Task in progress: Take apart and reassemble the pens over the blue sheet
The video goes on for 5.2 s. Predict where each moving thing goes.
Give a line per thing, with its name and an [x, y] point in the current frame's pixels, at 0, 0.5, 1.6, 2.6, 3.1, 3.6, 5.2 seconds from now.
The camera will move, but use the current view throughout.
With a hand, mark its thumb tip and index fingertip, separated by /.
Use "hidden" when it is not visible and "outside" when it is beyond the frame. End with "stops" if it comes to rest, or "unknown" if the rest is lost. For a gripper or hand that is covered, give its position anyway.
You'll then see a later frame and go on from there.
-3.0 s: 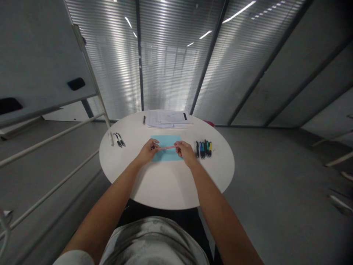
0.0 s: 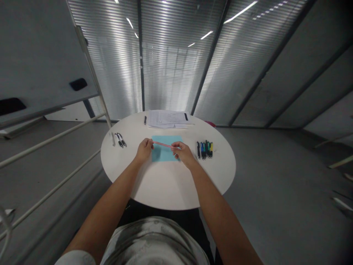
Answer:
pink pen barrel: [167, 146] [173, 143] [176, 143] [176, 144] [184, 141] hidden [176, 154]
pink pen tip: [153, 142] hidden hidden hidden [157, 151] stops
left hand: [151, 140]/[152, 145] [151, 141]/[152, 144] [154, 151]/[156, 146] [155, 151]/[155, 150] [156, 149]/[154, 151] stops
right hand: [171, 148]/[173, 146] [178, 142]/[180, 142] [184, 140]/[185, 141] [183, 141]/[184, 142] [192, 138]/[193, 140] unknown

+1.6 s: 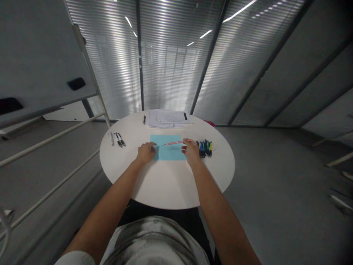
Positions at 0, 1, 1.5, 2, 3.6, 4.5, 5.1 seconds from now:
pink pen barrel: [175, 143] [176, 143] [183, 140] hidden [176, 153] stops
right hand: [183, 139]/[185, 141] [183, 140]/[184, 141] [192, 137]/[193, 140] unknown

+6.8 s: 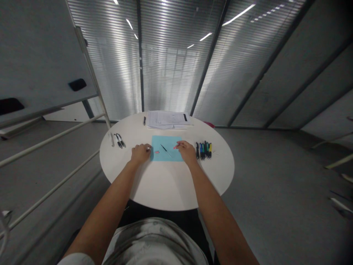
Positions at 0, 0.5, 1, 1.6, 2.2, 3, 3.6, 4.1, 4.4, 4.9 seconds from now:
pink pen barrel: [179, 146] [173, 150] [169, 154] [169, 149] [167, 147] [166, 148] [171, 148] [181, 145] [178, 145] [174, 149]
thin black ink refill: [164, 149] [164, 149] [161, 150] [163, 142] [152, 140] [150, 140] [163, 139] [179, 136] [174, 138] [169, 143]
left hand: [150, 150]/[151, 147] [150, 150]/[151, 147] [150, 150]/[151, 147] [150, 147]/[152, 146] [159, 143]/[160, 145] [158, 141]/[158, 143] [163, 147]/[164, 145] [152, 150]/[154, 147] [156, 150]/[156, 151] [159, 152]/[158, 152]
right hand: [179, 146]/[177, 145] [173, 150]/[171, 149] [167, 153]/[171, 154] [168, 149]/[172, 150] [166, 148]/[166, 145] [166, 150]/[164, 146] [168, 146]/[166, 148] [180, 141]/[177, 142] [175, 142]/[174, 146] [171, 146]/[170, 149]

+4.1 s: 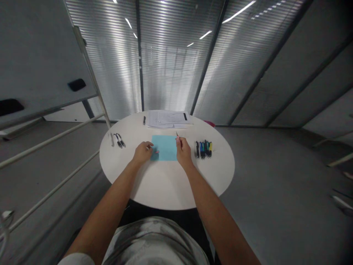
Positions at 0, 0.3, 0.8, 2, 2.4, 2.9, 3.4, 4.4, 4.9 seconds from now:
pink pen barrel: [180, 144] [177, 144] [174, 148] [169, 151] stops
thin black ink refill: [178, 135] [173, 137] [167, 142] [163, 147] [164, 148] [165, 146] [163, 148] stops
left hand: [151, 149]/[153, 146] [155, 150]/[155, 150] [158, 151]/[157, 151] [154, 149]/[155, 150] [156, 145]/[156, 144] [160, 148]/[159, 148] stops
right hand: [178, 140]/[176, 141] [174, 141]/[173, 145] [170, 145]/[169, 148] [165, 153]/[165, 153] [166, 150]/[167, 154] [167, 149]/[169, 154] [166, 151]/[168, 155] stops

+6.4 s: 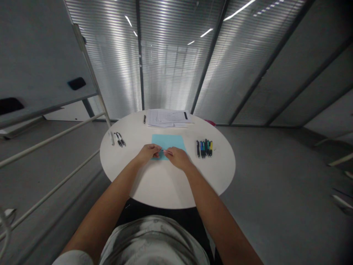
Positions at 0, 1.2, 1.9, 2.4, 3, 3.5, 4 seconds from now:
thin black ink refill: [164, 150] [163, 150] [163, 145] [164, 144] [164, 142] [163, 145] [163, 146]
left hand: [162, 149]/[161, 149] [162, 149]/[160, 148] [160, 151]/[159, 145] [159, 153]/[159, 153] [158, 143]/[158, 143] stops
right hand: [165, 152]/[168, 156] [165, 152]/[164, 153] [167, 150]/[166, 151] [168, 149]/[168, 151] [168, 147]/[164, 142] [168, 148]/[162, 145] [167, 149]/[162, 146]

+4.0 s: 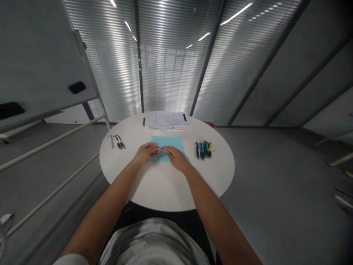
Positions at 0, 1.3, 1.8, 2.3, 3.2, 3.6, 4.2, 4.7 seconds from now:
right hand: [166, 151]/[161, 148] [163, 153]/[163, 152] [163, 152]/[161, 152] [163, 152]/[161, 152] [165, 151]/[164, 153] [164, 152]/[165, 153] [166, 150]/[164, 156] [165, 150]/[165, 157]

